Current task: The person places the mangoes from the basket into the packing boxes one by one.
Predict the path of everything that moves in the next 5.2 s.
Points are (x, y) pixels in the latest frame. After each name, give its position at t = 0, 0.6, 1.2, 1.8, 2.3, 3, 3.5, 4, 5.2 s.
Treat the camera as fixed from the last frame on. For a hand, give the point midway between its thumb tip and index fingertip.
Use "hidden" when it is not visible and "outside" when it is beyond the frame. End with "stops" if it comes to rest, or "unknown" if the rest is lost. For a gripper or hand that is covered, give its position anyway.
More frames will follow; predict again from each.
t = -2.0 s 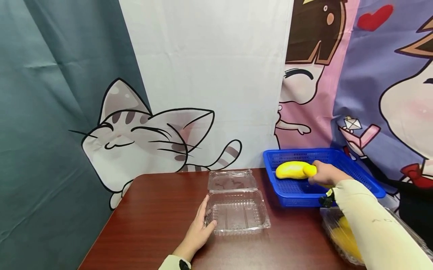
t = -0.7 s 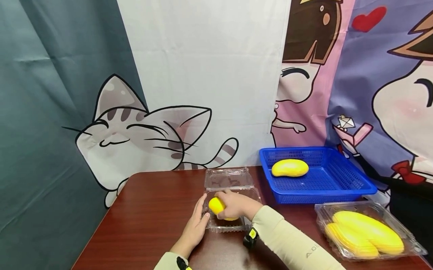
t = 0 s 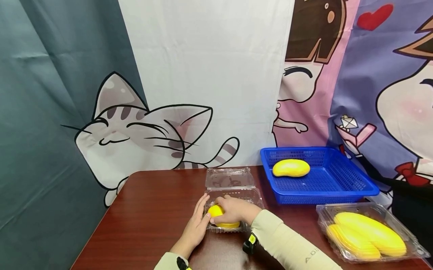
small yellow mango: (223, 217) (215, 233) stops
large yellow mango: (291, 168) (291, 168) (287, 168) (289, 174) (289, 175) (255, 160) (235, 185) (234, 200) (234, 216)
right hand: (213, 213) (257, 166) (294, 171) (295, 174) (294, 174) (259, 160) (240, 185) (237, 199) (248, 185)

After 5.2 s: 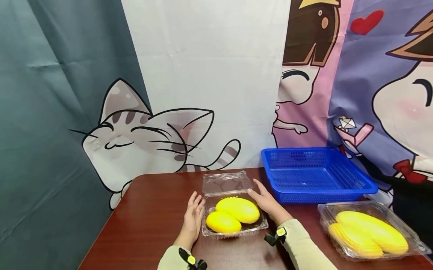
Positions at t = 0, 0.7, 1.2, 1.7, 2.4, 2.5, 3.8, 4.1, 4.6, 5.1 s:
clear plastic clamshell box: (233, 210) (232, 213) (232, 213) (231, 214) (230, 213) (229, 210) (222, 196) (221, 193) stops
left hand: (196, 200) (201, 197) (192, 190) (193, 186) (202, 197) (202, 198) (193, 200) stops
right hand: (250, 186) (250, 189) (253, 183) (255, 180) (248, 191) (248, 191) (249, 194) (247, 197) (245, 197) unknown

